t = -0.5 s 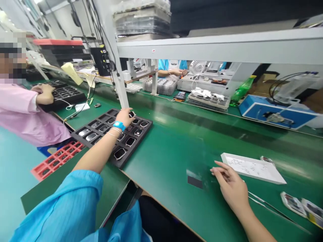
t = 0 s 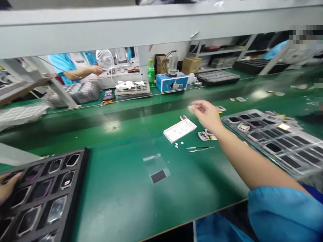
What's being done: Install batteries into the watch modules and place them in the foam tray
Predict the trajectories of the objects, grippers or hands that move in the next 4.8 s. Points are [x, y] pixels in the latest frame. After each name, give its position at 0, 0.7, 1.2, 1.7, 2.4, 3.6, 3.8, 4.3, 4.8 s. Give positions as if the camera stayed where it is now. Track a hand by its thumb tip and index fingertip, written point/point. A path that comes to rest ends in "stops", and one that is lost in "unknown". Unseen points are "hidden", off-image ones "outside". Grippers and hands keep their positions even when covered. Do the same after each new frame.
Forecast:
white watch module with battery: [184, 118] [180, 105] [154, 152] [153, 152] [153, 153] [154, 154] [154, 153] [154, 153] [148, 150]
right hand: [192, 110]/[189, 106] [176, 110]/[177, 104] [160, 160]/[159, 150] [161, 159]/[159, 160] [162, 158]/[159, 160] [162, 153]/[161, 153] [162, 154]/[161, 154] [161, 154]/[160, 157] [163, 162]/[160, 152]

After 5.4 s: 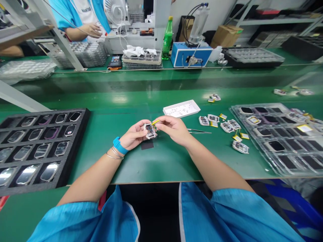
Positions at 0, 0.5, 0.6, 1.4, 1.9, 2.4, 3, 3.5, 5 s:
white watch module with battery: [150, 130] [152, 133] [152, 133] [153, 133] [146, 131] [145, 136] [144, 135] [146, 135] [148, 140]
left hand: [149, 131]/[151, 123] [151, 133]/[155, 125] [150, 133]/[155, 125] [152, 133]/[155, 126] [150, 130]/[149, 127] [149, 134]/[149, 132] [148, 134]/[149, 132] [150, 132]/[149, 130] [153, 136]/[152, 134]
right hand: [155, 125]/[152, 124] [153, 125]/[150, 124] [153, 125]/[150, 124] [152, 125]/[150, 124] [154, 124]/[153, 122] [153, 142]/[151, 142] [152, 141]/[152, 143] [155, 132]/[157, 135] [152, 138]/[150, 135]

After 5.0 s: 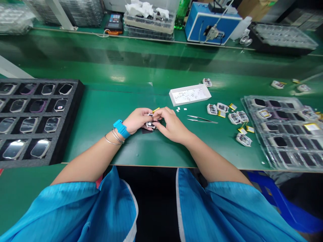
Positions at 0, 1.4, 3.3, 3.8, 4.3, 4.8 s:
white watch module with battery: [150, 124] [152, 114] hidden hidden hidden hidden
white watch module with battery: [207, 82] [207, 82] hidden [162, 103] [152, 103] [154, 106]
left hand: [156, 120]/[156, 118] [153, 112]/[157, 107] outside [162, 110]/[164, 95] [154, 112]/[151, 96] [157, 117]/[149, 99]
right hand: [155, 123]/[153, 119] [156, 116]/[152, 119] unknown

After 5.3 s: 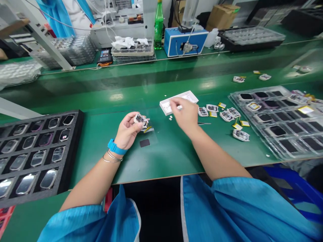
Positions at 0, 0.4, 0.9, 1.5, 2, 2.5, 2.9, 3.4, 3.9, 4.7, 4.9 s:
white watch module with battery: [141, 121] [143, 123] [138, 120] [146, 129] [148, 130] [138, 128] [139, 134] [140, 133] [141, 127] [143, 132] [143, 132]
left hand: [144, 123]/[138, 115] [145, 127]/[140, 116] [140, 124]/[132, 114] [147, 131]/[145, 121] [150, 127]/[149, 124] [141, 125]/[140, 124] [143, 132]/[143, 130] [143, 132]/[142, 131] [144, 124]/[141, 123] [146, 127]/[145, 125] [146, 127]/[144, 125]
right hand: [171, 104]/[165, 104] [150, 121]/[148, 121] [143, 134]/[144, 122] [148, 122]/[146, 117] [149, 122]/[145, 119] [151, 135]/[149, 135] [149, 139]/[147, 139] [149, 140]/[149, 142] [144, 125]/[148, 125] [144, 131]/[146, 125] [145, 131]/[145, 129]

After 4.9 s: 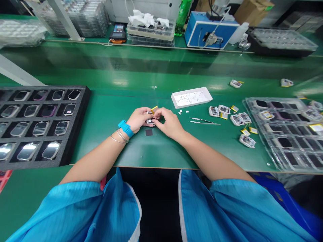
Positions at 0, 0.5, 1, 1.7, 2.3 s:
white watch module with battery: [150, 121] [155, 119] [155, 118] [153, 120] [153, 113]
left hand: [155, 116]/[154, 114] [158, 120]/[159, 115] [160, 123]/[161, 114] [156, 119]/[159, 114] [158, 115]/[158, 107]
right hand: [153, 120]/[154, 118] [157, 110]/[158, 112] [157, 110]/[157, 112] [156, 113]/[152, 114] [154, 117]/[156, 104]

